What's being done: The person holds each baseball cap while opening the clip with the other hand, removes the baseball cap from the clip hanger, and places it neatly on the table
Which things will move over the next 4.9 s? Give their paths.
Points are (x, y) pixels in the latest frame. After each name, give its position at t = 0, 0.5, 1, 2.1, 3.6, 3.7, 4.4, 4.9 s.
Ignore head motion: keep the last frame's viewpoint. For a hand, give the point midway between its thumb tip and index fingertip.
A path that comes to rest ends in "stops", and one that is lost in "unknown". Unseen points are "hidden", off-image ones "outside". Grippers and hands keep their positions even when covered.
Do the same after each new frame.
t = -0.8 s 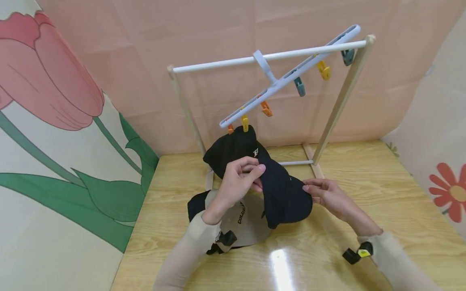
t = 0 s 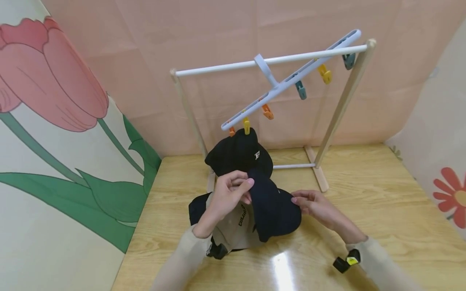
navy baseball cap: (272, 207) (266, 209) (260, 210) (252, 212) (252, 217) stops
left hand: (261, 182) (256, 185) (247, 188) (238, 196) (236, 207) stops
right hand: (299, 199) (293, 201) (288, 200) (282, 203) (283, 209) (283, 209) (287, 212) (287, 208)

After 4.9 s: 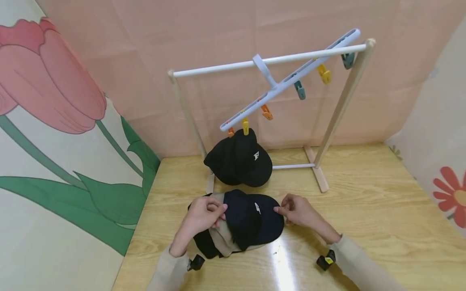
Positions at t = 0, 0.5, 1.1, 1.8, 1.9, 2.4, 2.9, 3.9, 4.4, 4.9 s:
left hand: (234, 210) (233, 202) (232, 187) (231, 166) (231, 163) (233, 155) (235, 149) (241, 145) (242, 147) (244, 147)
right hand: (287, 209) (286, 203) (283, 186) (273, 158) (271, 154) (263, 139) (256, 129) (253, 123) stops

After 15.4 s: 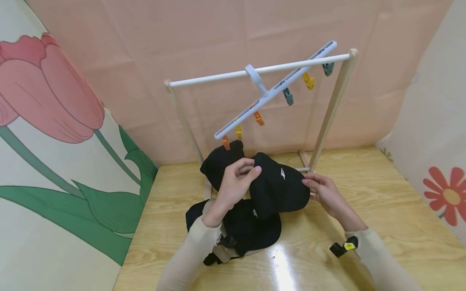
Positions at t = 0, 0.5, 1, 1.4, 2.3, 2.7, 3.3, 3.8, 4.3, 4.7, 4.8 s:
black baseball cap with white logo: (277, 186) (277, 192) (276, 196) (275, 201) (271, 205) (270, 208) (269, 211) (267, 214) (265, 216) stops
left hand: (267, 167) (267, 172) (265, 178) (265, 182) (257, 189) (256, 191) (255, 197) (252, 200) (250, 201) (249, 205) (249, 206)
right hand: (310, 180) (310, 185) (309, 188) (307, 192) (304, 194) (303, 196) (302, 199) (300, 202) (299, 204) stops

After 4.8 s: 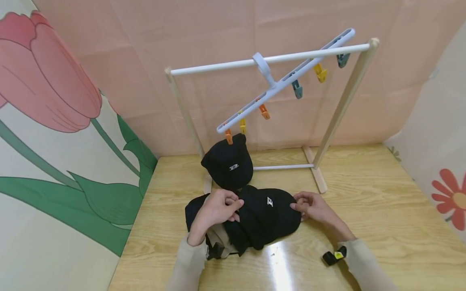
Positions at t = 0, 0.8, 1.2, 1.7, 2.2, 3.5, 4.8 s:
left hand: (251, 204) (249, 211) (246, 212) (244, 213) (244, 211) (232, 188) (223, 165)
right hand: (300, 202) (301, 207) (303, 211) (301, 211) (302, 209) (291, 191) (265, 168)

